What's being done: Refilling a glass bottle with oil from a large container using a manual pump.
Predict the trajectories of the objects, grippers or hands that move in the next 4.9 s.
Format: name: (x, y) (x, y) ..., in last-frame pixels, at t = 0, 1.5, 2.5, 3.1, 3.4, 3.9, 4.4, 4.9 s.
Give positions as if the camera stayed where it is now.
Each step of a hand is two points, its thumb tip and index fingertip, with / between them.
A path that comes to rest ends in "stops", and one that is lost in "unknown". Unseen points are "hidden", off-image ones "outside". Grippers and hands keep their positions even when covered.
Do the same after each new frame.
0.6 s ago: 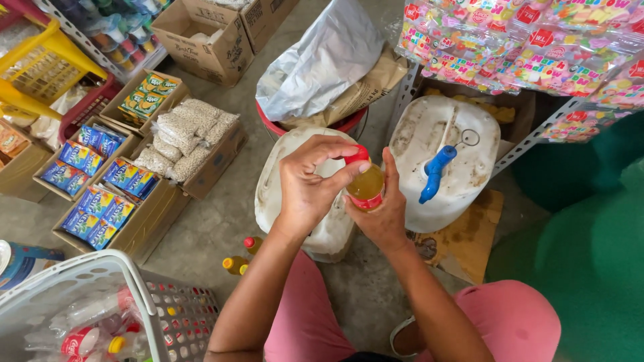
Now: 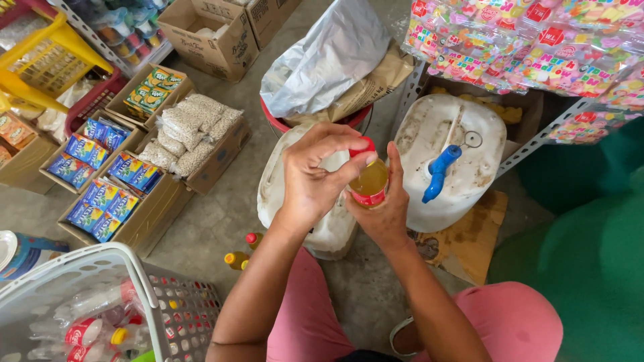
oil-filled bottle with red label: (369, 183) (363, 191) (364, 182) (360, 182) (363, 181) (361, 210) (386, 202) (415, 264)
red bottle cap: (362, 147) (361, 162) (358, 152) (349, 149) (342, 145) hidden hidden hidden
left hand: (367, 158)/(363, 142) (365, 176)/(366, 147) (356, 166)/(361, 144) (362, 159)/(349, 136) (368, 133)/(320, 154) (379, 171)/(329, 168) (387, 155)/(336, 178) (424, 238)/(384, 223)
right hand: (346, 192)/(395, 143) (332, 203)/(380, 147) (334, 194)/(388, 143) (339, 194)/(387, 141) (347, 191)/(393, 139) (346, 240)/(356, 179) (361, 215)/(409, 160) (377, 259)/(375, 220)

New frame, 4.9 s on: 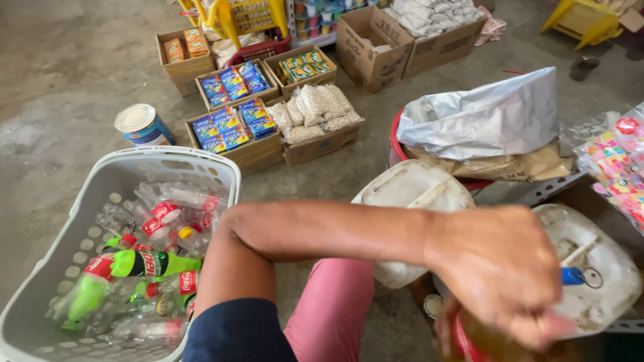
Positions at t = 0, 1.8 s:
oil-filled bottle with red label: (485, 340) (492, 357)
left hand: (553, 321)/(502, 284) outside/(580, 300)
right hand: (446, 312)/(462, 276) outside/(454, 304)

